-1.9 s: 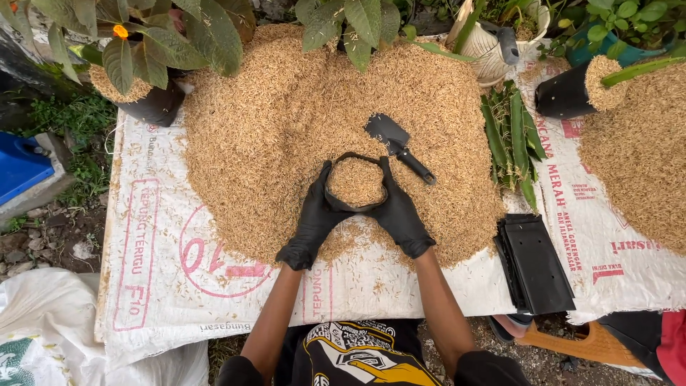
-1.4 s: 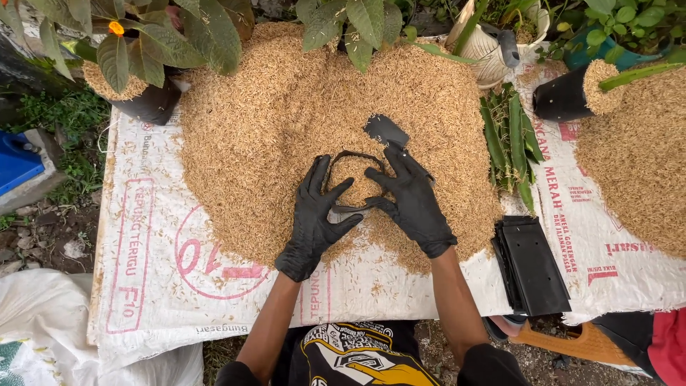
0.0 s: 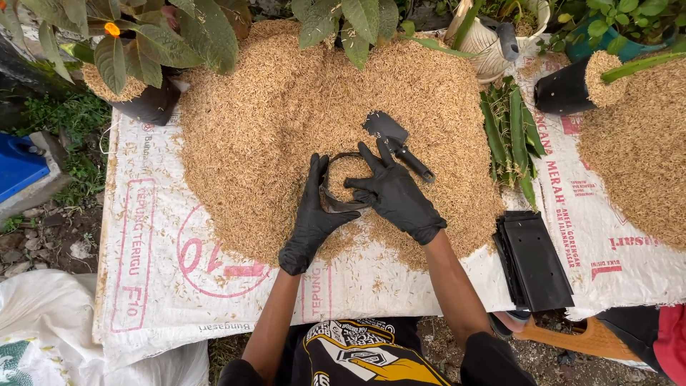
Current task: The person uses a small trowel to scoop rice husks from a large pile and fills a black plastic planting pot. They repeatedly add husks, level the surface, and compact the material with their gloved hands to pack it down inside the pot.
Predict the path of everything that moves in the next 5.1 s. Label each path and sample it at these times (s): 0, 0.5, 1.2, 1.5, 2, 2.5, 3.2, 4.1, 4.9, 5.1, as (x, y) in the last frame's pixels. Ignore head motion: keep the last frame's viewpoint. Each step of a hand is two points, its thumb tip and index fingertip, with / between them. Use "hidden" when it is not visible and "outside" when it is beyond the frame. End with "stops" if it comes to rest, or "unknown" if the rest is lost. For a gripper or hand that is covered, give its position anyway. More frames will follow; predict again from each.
left hand: (356, 194)/(330, 155) (365, 207)/(328, 162) (370, 207)/(331, 161) (366, 201)/(330, 161) (351, 174)/(338, 162) (358, 179)/(334, 161) (362, 191)/(335, 162) (359, 181)/(338, 159) (357, 182)/(329, 160) (370, 202)/(331, 165)
right hand: (353, 194)/(341, 179) (352, 192)/(347, 177) (345, 197)/(351, 185) (348, 198)/(355, 185) (352, 196)/(358, 183) (347, 201)/(357, 185) (340, 208)/(352, 191) (338, 212)/(353, 188) (327, 222)/(343, 196) (333, 221)/(350, 196)

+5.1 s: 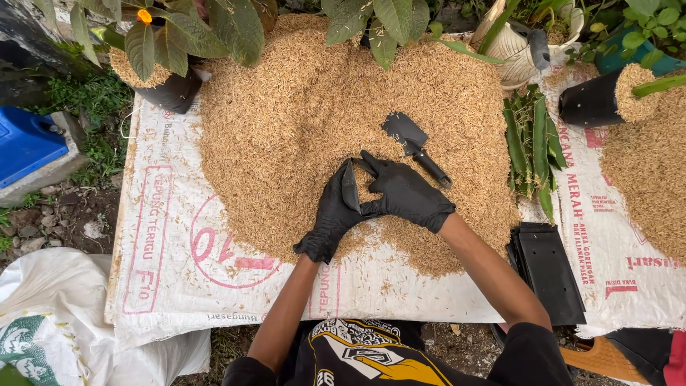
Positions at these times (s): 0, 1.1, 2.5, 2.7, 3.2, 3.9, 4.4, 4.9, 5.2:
left hand: (384, 204)/(348, 164) (375, 184)/(346, 160) (384, 197)/(349, 161) (385, 207)/(350, 162) (382, 203)/(346, 157) (380, 209)/(349, 162) (378, 205)/(346, 162) (368, 206)/(371, 199) (379, 216)/(338, 163)
right hand: (349, 221)/(366, 197) (350, 220)/(366, 192) (354, 219)/(363, 194) (353, 219)/(363, 194) (358, 216)/(370, 189) (359, 220)/(378, 194) (355, 221)/(370, 195) (364, 214)/(373, 184) (371, 171)/(376, 139)

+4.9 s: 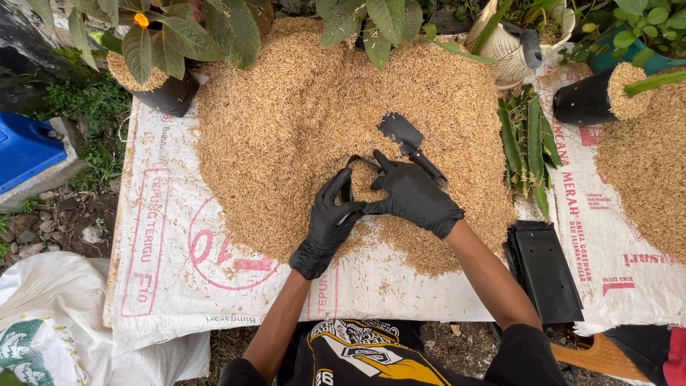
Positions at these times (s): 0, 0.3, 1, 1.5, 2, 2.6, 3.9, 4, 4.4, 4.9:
left hand: (365, 206)/(367, 199) (376, 216)/(334, 163) (376, 208)/(371, 184) (381, 210)/(339, 164) (379, 211)/(340, 163) (377, 212)/(333, 163) (380, 212)/(339, 165) stops
right hand: (360, 213)/(369, 183) (367, 171)/(372, 139) (369, 183)/(356, 137) (368, 190)/(358, 134) (374, 183)/(350, 141) (371, 184)/(350, 137) (360, 195)/(354, 148) (364, 195)/(354, 150) (365, 189)/(346, 150) (369, 184)/(349, 142)

